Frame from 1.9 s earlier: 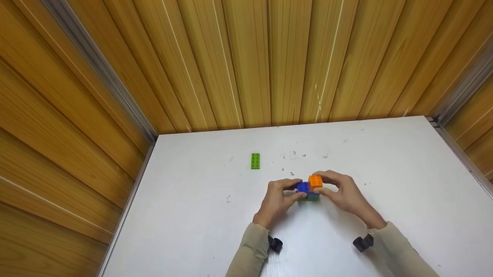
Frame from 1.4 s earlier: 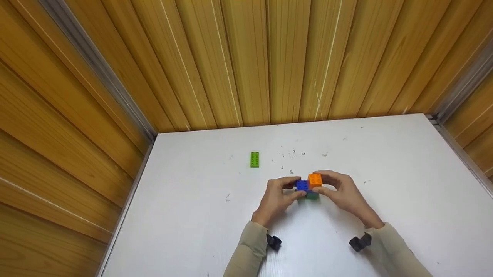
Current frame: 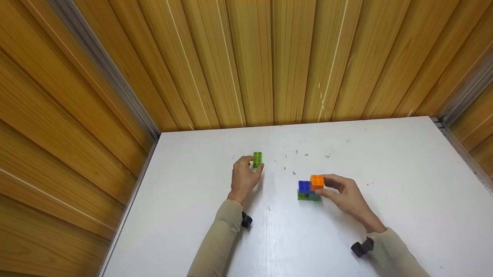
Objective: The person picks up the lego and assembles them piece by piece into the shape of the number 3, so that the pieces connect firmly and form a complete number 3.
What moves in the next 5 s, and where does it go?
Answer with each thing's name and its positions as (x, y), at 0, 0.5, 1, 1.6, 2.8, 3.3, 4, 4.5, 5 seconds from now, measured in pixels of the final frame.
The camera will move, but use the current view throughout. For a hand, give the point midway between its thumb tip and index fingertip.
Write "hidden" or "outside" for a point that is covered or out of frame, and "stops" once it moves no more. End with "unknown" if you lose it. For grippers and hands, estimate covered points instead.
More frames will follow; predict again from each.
flat lime green lego plate: (257, 159) (257, 159) (258, 159) (259, 159) (262, 160) (267, 166) (280, 167) (291, 170) (301, 173)
left hand: (264, 163) (263, 162) (264, 162) (263, 161) (269, 162) (276, 170) (290, 171) (300, 174) (311, 177)

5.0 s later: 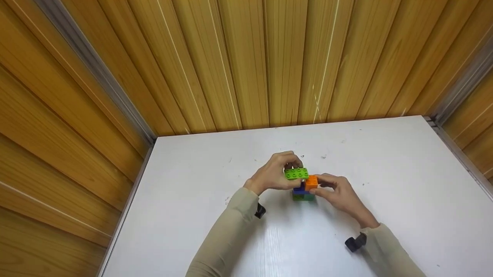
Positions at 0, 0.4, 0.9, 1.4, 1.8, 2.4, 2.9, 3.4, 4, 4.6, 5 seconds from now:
flat lime green lego plate: (297, 174) (301, 175) (304, 176) stops
left hand: (306, 178) (311, 179) (315, 180) (316, 181) (316, 182) (316, 182) (316, 182) (316, 182) (316, 183) (313, 182) (306, 188)

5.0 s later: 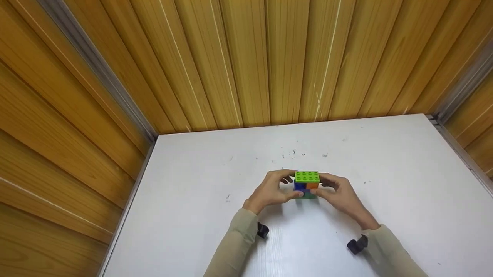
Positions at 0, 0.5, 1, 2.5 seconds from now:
flat lime green lego plate: (307, 177) (306, 177) (307, 177) (292, 164)
orange, blue and green lego assembly: (307, 189) (307, 189) (307, 190) (296, 182)
left hand: (307, 186) (304, 188) (302, 188) (292, 183)
right hand: (315, 185) (316, 188) (316, 188) (306, 179)

